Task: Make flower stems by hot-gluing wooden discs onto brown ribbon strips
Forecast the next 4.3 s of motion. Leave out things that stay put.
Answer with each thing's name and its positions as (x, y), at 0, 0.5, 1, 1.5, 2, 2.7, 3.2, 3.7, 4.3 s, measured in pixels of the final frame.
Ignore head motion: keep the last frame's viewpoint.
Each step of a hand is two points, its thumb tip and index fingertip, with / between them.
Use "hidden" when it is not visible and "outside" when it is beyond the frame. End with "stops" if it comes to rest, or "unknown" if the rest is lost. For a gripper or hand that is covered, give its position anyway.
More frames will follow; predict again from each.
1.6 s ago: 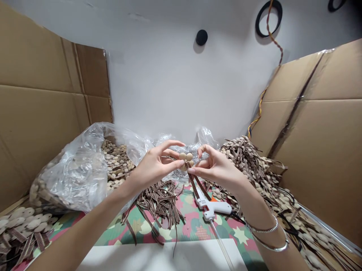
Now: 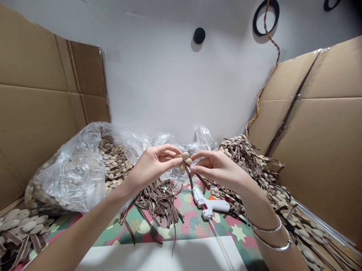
beige five-petal flower: (184, 159) (185, 161) (184, 163) (184, 164) (184, 165) (185, 162) (179, 173) (183, 158) (188, 152)
brown ribbon strip: (189, 173) (191, 176) (188, 173) (189, 177) (186, 179) (188, 173) (185, 180) (184, 175) (188, 165)
left hand: (184, 160)/(185, 155) (185, 162)/(185, 158) (183, 163)/(183, 159) (183, 165)/(183, 160) (182, 168)/(184, 163) (178, 154)/(175, 166) (180, 169)/(175, 181) (185, 167)/(190, 164) (192, 174)/(196, 176)
right hand: (192, 169)/(189, 167) (192, 168)/(189, 167) (190, 176)/(191, 180) (192, 179)/(193, 186) (192, 183)/(190, 189) (192, 163)/(192, 167) (183, 170)/(182, 167) (189, 157)/(187, 158) (198, 150)/(196, 150)

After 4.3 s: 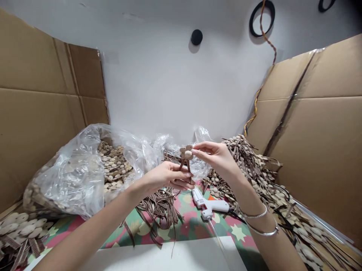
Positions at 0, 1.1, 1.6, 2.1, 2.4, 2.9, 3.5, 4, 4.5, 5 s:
white hot glue gun: (207, 205) (207, 205) (207, 205) (207, 205) (216, 207) (198, 208) (197, 210) stops
beige five-petal flower: (187, 153) (269, 149) hidden hidden hidden hidden hidden hidden hidden hidden
right hand: (196, 150)/(194, 150) (269, 144)/(263, 144) (274, 177)/(266, 177) (222, 208)/(213, 202) (231, 213)/(216, 201) (199, 228)/(201, 229) (196, 229)/(199, 231) (197, 231)/(200, 233) (198, 232)/(202, 233) (197, 228)/(202, 230)

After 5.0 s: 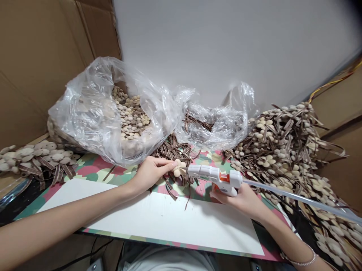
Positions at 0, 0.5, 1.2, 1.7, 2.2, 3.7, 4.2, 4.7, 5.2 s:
white hot glue gun: (218, 178) (218, 180) (219, 180) (228, 173) (221, 177) (242, 181) stops
beige five-petal flower: (179, 167) (179, 166) (178, 165) (175, 159) (169, 152) (217, 150) (231, 131) (227, 135) (217, 125)
brown ribbon strip: hidden hidden hidden hidden hidden (219, 132) (224, 118) (214, 145) (218, 114)
left hand: (177, 164)/(180, 164) (177, 163)/(179, 164) (176, 160)/(176, 169) (173, 158)/(175, 160) (168, 154)/(168, 159) (213, 148)/(217, 150) (228, 134)/(233, 132) (226, 135)/(231, 134) (216, 129)/(220, 129)
right hand: (214, 193)/(217, 195) (215, 193)/(218, 195) (216, 192)/(218, 194) (228, 185)/(230, 175) (231, 183)/(224, 168) (221, 131)/(217, 132) (226, 122)/(221, 124) (223, 125)/(216, 123) (223, 125)/(220, 117)

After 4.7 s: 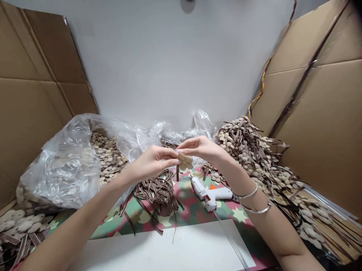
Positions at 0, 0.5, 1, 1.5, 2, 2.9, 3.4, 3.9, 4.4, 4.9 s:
beige five-petal flower: (185, 160) (177, 154) (185, 162) (187, 163) (188, 168) (188, 171) (189, 174) (190, 177) (188, 170) (185, 164)
brown ribbon strip: (178, 170) (175, 145) (178, 172) (178, 172) (179, 175) (179, 177) (178, 180) (180, 160) (178, 178) (175, 172)
left hand: (182, 162)/(188, 158) (174, 158)/(180, 156) (181, 163)/(187, 162) (181, 164)/(187, 163) (182, 168)/(188, 168) (180, 170)/(188, 172) (182, 174)/(186, 175) (183, 176)/(188, 176) (182, 171)/(187, 171) (179, 165)/(184, 165)

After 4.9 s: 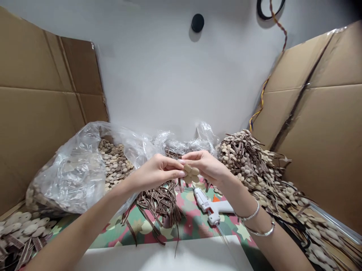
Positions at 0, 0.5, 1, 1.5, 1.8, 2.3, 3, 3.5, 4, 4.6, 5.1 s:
beige five-petal flower: (191, 173) (178, 155) (182, 161) (184, 159) (184, 160) (186, 160) (182, 155) stops
brown ribbon strip: (182, 181) (195, 172) (192, 182) (192, 182) (192, 182) (191, 183) (185, 175) (187, 176) (189, 178) (189, 177) (193, 176)
left hand: (186, 174)/(190, 174) (176, 158)/(176, 162) (179, 164)/(181, 167) (181, 166)/(179, 159) (182, 168)/(184, 159) (184, 168)/(192, 160) (180, 161)/(182, 151) stops
right hand: (182, 163)/(181, 164) (194, 162)/(195, 153) (185, 167)/(196, 158) (184, 168)/(197, 159) (185, 168)/(197, 159) (187, 166)/(197, 159) (190, 169)/(196, 160) (192, 167)/(188, 168) (194, 168)/(187, 165) (191, 166)/(186, 170) (192, 170)/(196, 181)

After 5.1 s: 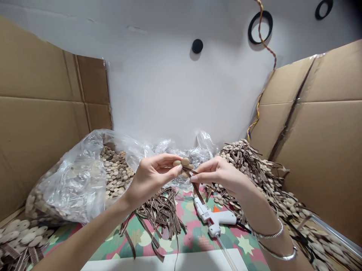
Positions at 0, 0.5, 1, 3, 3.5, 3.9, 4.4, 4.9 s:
white hot glue gun: (214, 218) (214, 218) (214, 218) (214, 218) (214, 218) (214, 218) (212, 222) (240, 245)
beige five-petal flower: (184, 164) (190, 178) (186, 164) (248, 133) hidden hidden hidden hidden
brown ribbon strip: (194, 184) (192, 197) (191, 182) (247, 145) hidden hidden hidden hidden
beige five-petal flower: hidden hidden hidden hidden hidden hidden (109, 185) (156, 203)
left hand: (182, 169)/(185, 161) (189, 178)/(193, 170) (182, 162)/(182, 178) (155, 175)/(158, 178) (125, 180)/(118, 178) unknown
right hand: (193, 178)/(197, 189) (195, 172)/(193, 177) (195, 166)/(194, 163) (249, 131)/(250, 132) (265, 128)/(261, 133) (242, 228)/(219, 207) (231, 222)/(218, 211) (232, 261)/(225, 254)

